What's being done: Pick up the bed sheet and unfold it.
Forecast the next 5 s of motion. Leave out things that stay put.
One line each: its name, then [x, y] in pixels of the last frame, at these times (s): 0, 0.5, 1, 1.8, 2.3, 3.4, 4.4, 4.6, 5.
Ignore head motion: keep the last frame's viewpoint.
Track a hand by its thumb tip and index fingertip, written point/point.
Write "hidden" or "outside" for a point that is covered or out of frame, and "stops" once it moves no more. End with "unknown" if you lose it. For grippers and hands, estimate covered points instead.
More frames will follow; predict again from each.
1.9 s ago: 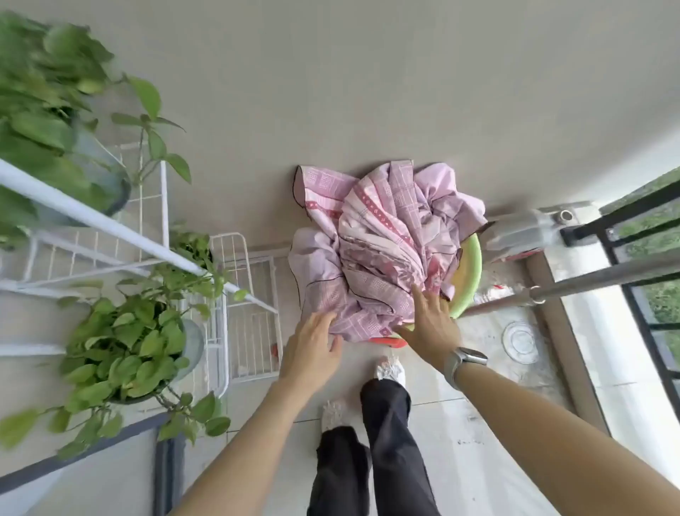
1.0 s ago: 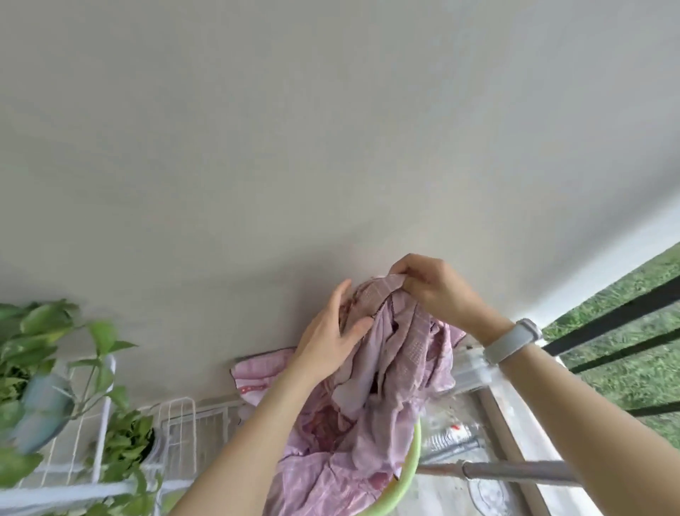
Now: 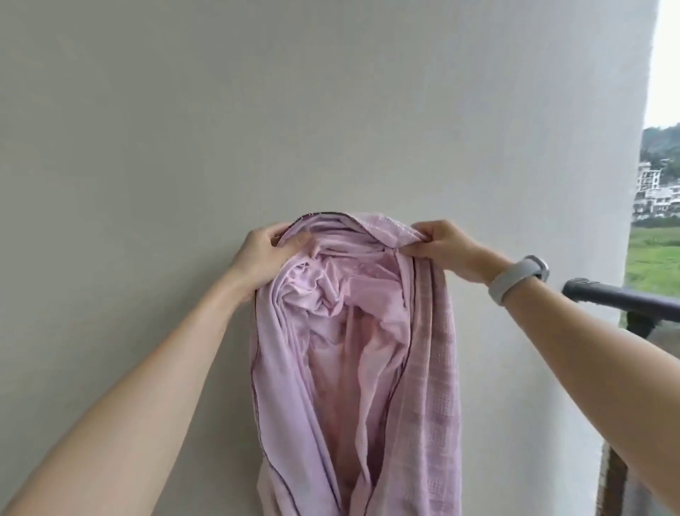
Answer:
pink patterned bed sheet: [356, 367] [369, 351] [362, 372] [364, 389] [377, 409] [495, 204] hidden hidden hidden
left hand: [312, 239]/[316, 243] [311, 224]/[285, 250] [303, 234]/[283, 266] [325, 331]/[312, 315] [293, 324]/[305, 308] [490, 57]/[447, 34] unknown
right hand: [401, 259]/[405, 260] [419, 231]/[434, 235] [409, 290]/[424, 294] [369, 270]/[365, 260] [416, 312]/[392, 302] [557, 50]/outside unknown

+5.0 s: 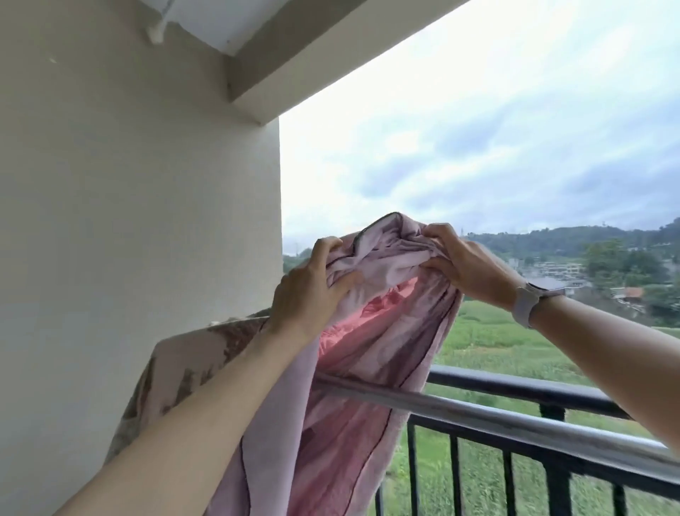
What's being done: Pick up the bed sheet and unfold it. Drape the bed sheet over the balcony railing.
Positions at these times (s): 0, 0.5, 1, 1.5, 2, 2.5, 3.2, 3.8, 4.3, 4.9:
pink patterned bed sheet: [319, 367] outside [364, 514] outside outside outside hidden hidden hidden hidden
left hand: [361, 269]/[337, 238] [531, 411]/[503, 405] [584, 452]/[564, 435] outside/[655, 433] unknown
right hand: [419, 257]/[416, 229] [648, 418]/[653, 427] [616, 429]/[596, 414] outside unknown

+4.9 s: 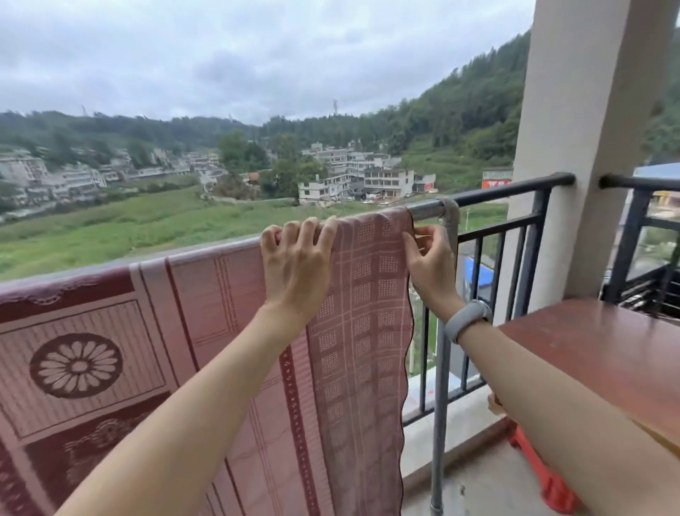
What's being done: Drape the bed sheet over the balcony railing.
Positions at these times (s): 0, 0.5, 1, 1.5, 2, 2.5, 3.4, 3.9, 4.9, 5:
pink patterned bed sheet: [197, 351] [229, 343] [231, 352] [217, 351] outside outside hidden hidden hidden hidden
left hand: [322, 252]/[327, 220] [362, 240]/[364, 216] [354, 260]/[363, 225] [337, 262]/[339, 228] outside unknown
right hand: [404, 232]/[412, 233] [464, 209]/[464, 218] [451, 253]/[450, 256] [429, 242]/[430, 217] outside unknown

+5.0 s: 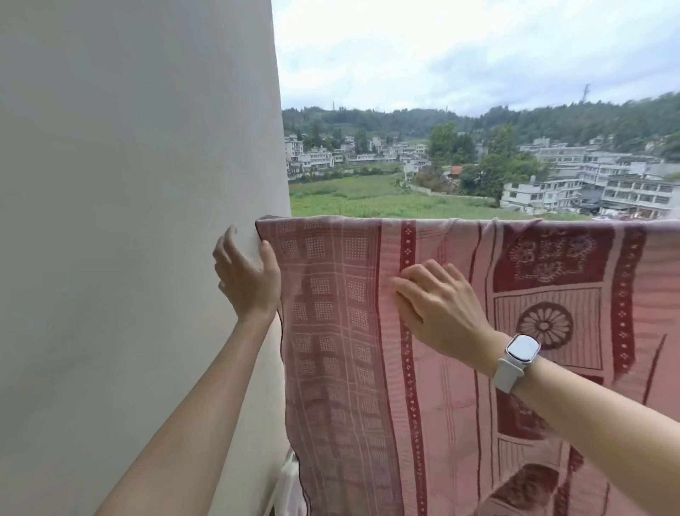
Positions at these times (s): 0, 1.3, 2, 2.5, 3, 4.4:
pink patterned bed sheet: [478, 388] [469, 378] [461, 349] [504, 391] [489, 370] [451, 357]
left hand: [265, 241]/[238, 228] [289, 271]/[239, 269] [285, 218]/[269, 206] [390, 218]/[376, 219] [378, 211]/[365, 215] [249, 393]/[244, 401]
right hand: [396, 289]/[391, 284] [368, 251]/[367, 223] [399, 208]/[394, 201] [473, 212]/[489, 237] [469, 201]/[478, 231] [374, 448]/[371, 412]

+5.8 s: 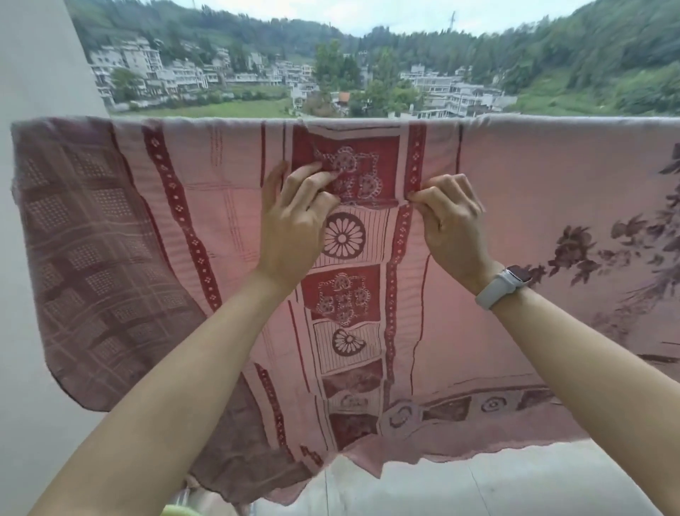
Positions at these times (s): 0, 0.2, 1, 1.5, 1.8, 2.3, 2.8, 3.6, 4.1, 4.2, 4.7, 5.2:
pink patterned bed sheet: [398, 287] [401, 298] [316, 281] [271, 289] [298, 285] [453, 296] [609, 239] outside outside outside outside outside
left hand: [331, 194]/[330, 197] [330, 211]/[334, 207] [144, 369]/[53, 383] [21, 401]/[22, 401] [139, 375]/[94, 357] [417, 232]/[425, 185] [613, 138]/[599, 121] outside outside outside outside outside
right hand: [417, 194]/[416, 199] [419, 208]/[413, 207] [242, 380]/[253, 331] [243, 388]/[228, 358] [265, 373]/[252, 346] [489, 247]/[474, 215] outside/[678, 117] outside outside outside outside outside

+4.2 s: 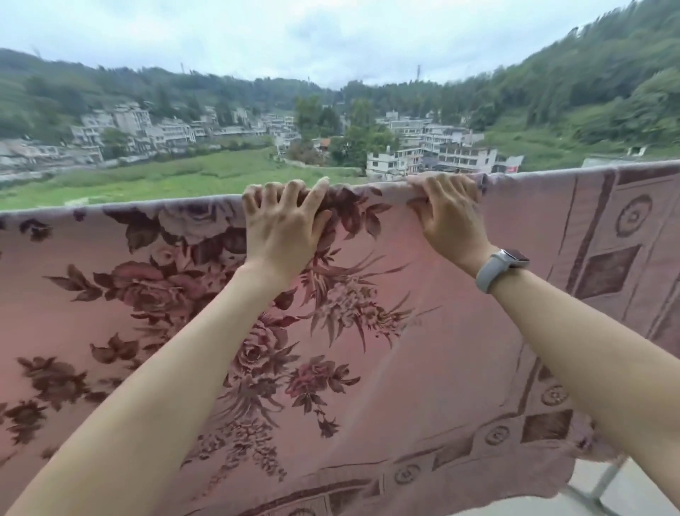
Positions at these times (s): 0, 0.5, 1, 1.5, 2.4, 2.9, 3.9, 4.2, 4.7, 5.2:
pink patterned bed sheet: [335, 346] [455, 302] [573, 252] [641, 245] outside outside outside outside outside outside
left hand: [321, 213]/[320, 181] [487, 182]/[459, 183] [640, 161]/[621, 165] outside outside outside outside outside outside outside
right hand: [414, 195]/[415, 182] [547, 188]/[546, 160] outside/[674, 157] outside outside outside outside outside outside outside

